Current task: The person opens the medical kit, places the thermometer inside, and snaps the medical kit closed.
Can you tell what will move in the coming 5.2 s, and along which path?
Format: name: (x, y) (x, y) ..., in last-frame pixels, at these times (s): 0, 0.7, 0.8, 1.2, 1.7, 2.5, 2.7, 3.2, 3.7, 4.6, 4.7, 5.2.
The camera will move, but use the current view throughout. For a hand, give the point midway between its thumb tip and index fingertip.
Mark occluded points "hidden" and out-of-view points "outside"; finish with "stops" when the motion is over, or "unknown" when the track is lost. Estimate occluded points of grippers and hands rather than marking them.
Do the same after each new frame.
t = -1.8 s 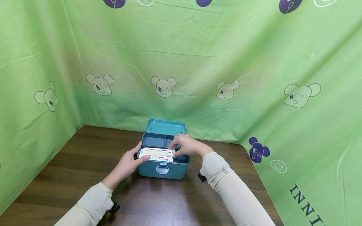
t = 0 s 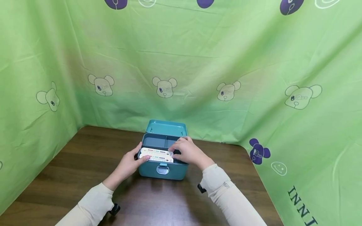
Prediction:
left hand: (155, 148) (152, 141) (152, 138) (150, 131) (156, 130) (156, 131) (156, 130) stops
right hand: (180, 154) (185, 149) (187, 147) (193, 137) (196, 135) (197, 135) (197, 135) (197, 134) (197, 134) (197, 133) (198, 132) (200, 129)

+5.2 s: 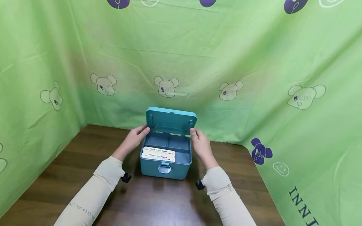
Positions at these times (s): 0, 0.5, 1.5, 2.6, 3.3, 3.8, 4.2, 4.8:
left hand: (157, 126) (158, 124) (155, 129) (154, 147) (154, 151) (153, 152) (154, 153) (156, 154)
right hand: (202, 129) (204, 126) (202, 134) (200, 153) (199, 157) (198, 158) (199, 161) (190, 169)

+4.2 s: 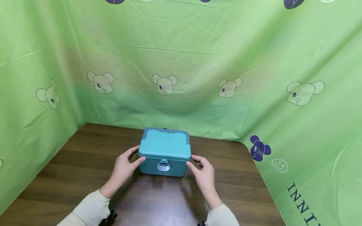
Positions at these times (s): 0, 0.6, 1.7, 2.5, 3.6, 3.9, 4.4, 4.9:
right hand: (198, 159) (189, 167) (172, 169) (172, 167) (172, 162) stops

